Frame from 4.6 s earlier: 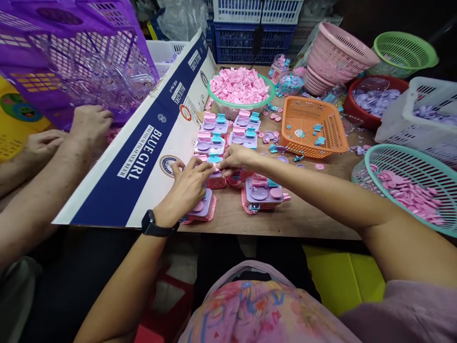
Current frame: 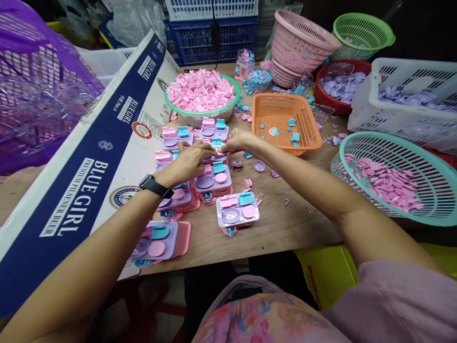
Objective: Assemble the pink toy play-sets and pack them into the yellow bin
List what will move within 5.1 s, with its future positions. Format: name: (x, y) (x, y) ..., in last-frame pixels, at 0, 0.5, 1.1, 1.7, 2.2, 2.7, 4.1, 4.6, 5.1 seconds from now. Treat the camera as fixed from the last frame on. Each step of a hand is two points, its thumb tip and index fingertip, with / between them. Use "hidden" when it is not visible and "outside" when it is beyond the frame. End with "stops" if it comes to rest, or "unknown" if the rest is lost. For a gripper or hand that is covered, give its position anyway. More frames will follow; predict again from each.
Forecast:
pink and purple toy play-set: (157, 243) (157, 243) (157, 243) (157, 243) (157, 243) (136, 260) outside outside outside
pink and purple toy play-set: (238, 211) (238, 211) (238, 211) (238, 211) (238, 211) (232, 218) hidden outside outside
left hand: (198, 163)/(219, 158) (199, 164)/(219, 159) (192, 154)/(211, 148) unknown
right hand: (212, 157)/(220, 144) (215, 157)/(224, 148) (247, 175)/(248, 177) unknown

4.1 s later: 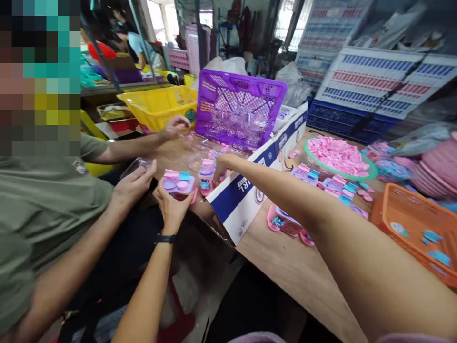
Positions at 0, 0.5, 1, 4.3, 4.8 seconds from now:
pink and purple toy play-set: (178, 184) (193, 165) stops
pink and purple toy play-set: (284, 219) (284, 219) (289, 210) hidden hidden

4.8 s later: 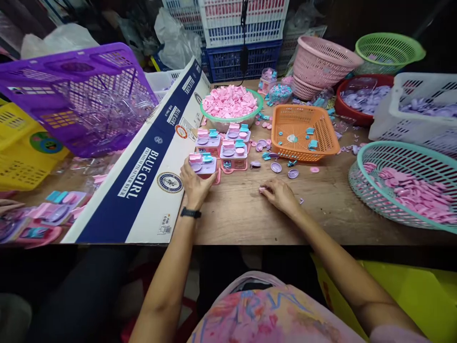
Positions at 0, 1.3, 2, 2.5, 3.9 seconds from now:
pink and purple toy play-set: (203, 167) (212, 194) stops
left hand: (218, 172)/(190, 157) (216, 192)/(201, 184) (199, 176)/(182, 162) (202, 137)/(202, 130) (208, 142)/(200, 131)
right hand: (262, 189)/(260, 189) (224, 200)/(219, 198) (271, 197)/(267, 195) (212, 138)/(215, 136) (213, 143)/(213, 140)

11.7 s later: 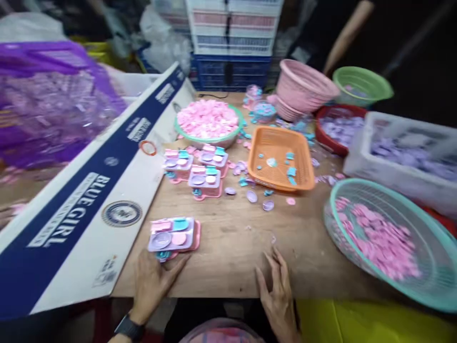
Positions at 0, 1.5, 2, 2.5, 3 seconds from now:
pink and purple toy play-set: (173, 236) outside outside outside outside
pink and purple toy play-set: (206, 180) (121, 136) outside outside outside
right hand: (262, 271)/(265, 255) (93, 154)/(137, 125) outside outside (203, 168)/(214, 153)

